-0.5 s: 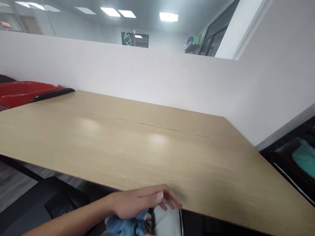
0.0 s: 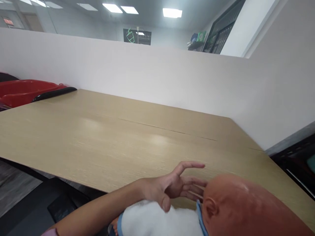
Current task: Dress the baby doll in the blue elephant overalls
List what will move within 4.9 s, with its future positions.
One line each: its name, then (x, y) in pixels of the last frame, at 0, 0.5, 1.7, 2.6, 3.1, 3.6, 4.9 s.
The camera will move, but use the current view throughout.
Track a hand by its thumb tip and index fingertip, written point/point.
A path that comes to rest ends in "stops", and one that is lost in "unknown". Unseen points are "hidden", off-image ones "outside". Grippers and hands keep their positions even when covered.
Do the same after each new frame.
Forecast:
baby doll in white clothes: hidden (156, 203) (160, 152) (161, 142) (161, 139) stops
blue elephant overalls: (130, 223) (130, 223) (130, 223) (130, 223) (130, 223) (130, 223) outside
left hand: (167, 220)/(206, 169) (168, 157)/(182, 147) (163, 118)/(167, 122) (164, 115)/(167, 117) (214, 213)/(209, 219) outside outside

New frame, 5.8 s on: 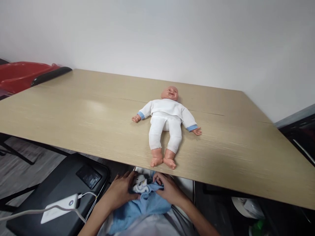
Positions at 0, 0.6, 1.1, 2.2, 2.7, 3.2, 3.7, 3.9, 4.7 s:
blue elephant overalls: (143, 200) (146, 203) (148, 202) (156, 193) (168, 178) (172, 183) (168, 186) (163, 184) (157, 163)
left hand: (137, 196)/(138, 175) (142, 205)/(148, 199) (145, 213)/(145, 195) (162, 206)/(155, 194) (165, 188)/(170, 173) (163, 185)/(171, 170) (162, 207)/(171, 172) (150, 175)/(156, 178) (149, 163)/(153, 153)
right hand: (161, 192)/(155, 185) (158, 202)/(158, 188) (155, 210)/(157, 204) unknown

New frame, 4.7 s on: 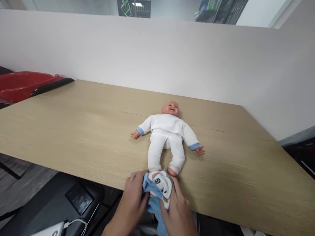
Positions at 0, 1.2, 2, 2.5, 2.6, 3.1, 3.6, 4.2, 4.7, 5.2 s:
blue elephant overalls: (157, 193) (166, 170) (168, 169) (171, 178) (173, 178) (178, 186) (176, 185) (182, 193) (183, 190) (187, 194)
left hand: (147, 190)/(152, 178) (149, 160)/(151, 157) (152, 144)/(149, 144) (171, 180)/(181, 157) (176, 183)/(181, 165) (180, 176)/(175, 168) (174, 179)/(174, 173) (176, 202)/(176, 186) (179, 190)/(180, 175) (180, 192)/(186, 178)
right hand: (165, 195)/(162, 172) (172, 152)/(174, 163) (183, 154)/(184, 166) unknown

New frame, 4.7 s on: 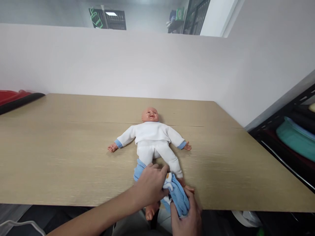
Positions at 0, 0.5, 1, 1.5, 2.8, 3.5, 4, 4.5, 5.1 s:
blue elephant overalls: (170, 190) (174, 193) (176, 192) (175, 195) (165, 185) (162, 182) (167, 180) (163, 173) (160, 174)
left hand: (167, 191)/(167, 176) (167, 193)/(171, 178) (169, 193)/(170, 178) (171, 195)/(168, 187) (156, 192)/(167, 168) (151, 183)/(162, 165) (162, 189)/(165, 170) (168, 169)/(165, 163) (139, 168)/(140, 166)

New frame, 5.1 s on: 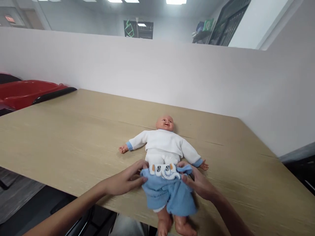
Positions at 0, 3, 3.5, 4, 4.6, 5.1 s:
baby doll in white clothes: (163, 155) (169, 145) (169, 148) (168, 152) (165, 152) (165, 152)
blue elephant overalls: (168, 190) (168, 156) (170, 158) (168, 160) (165, 165) (163, 166)
left hand: (148, 177)/(148, 175) (151, 148)/(154, 147) (151, 147)/(152, 143) (148, 144)/(150, 143) (148, 138)/(148, 141) (143, 136)/(144, 137)

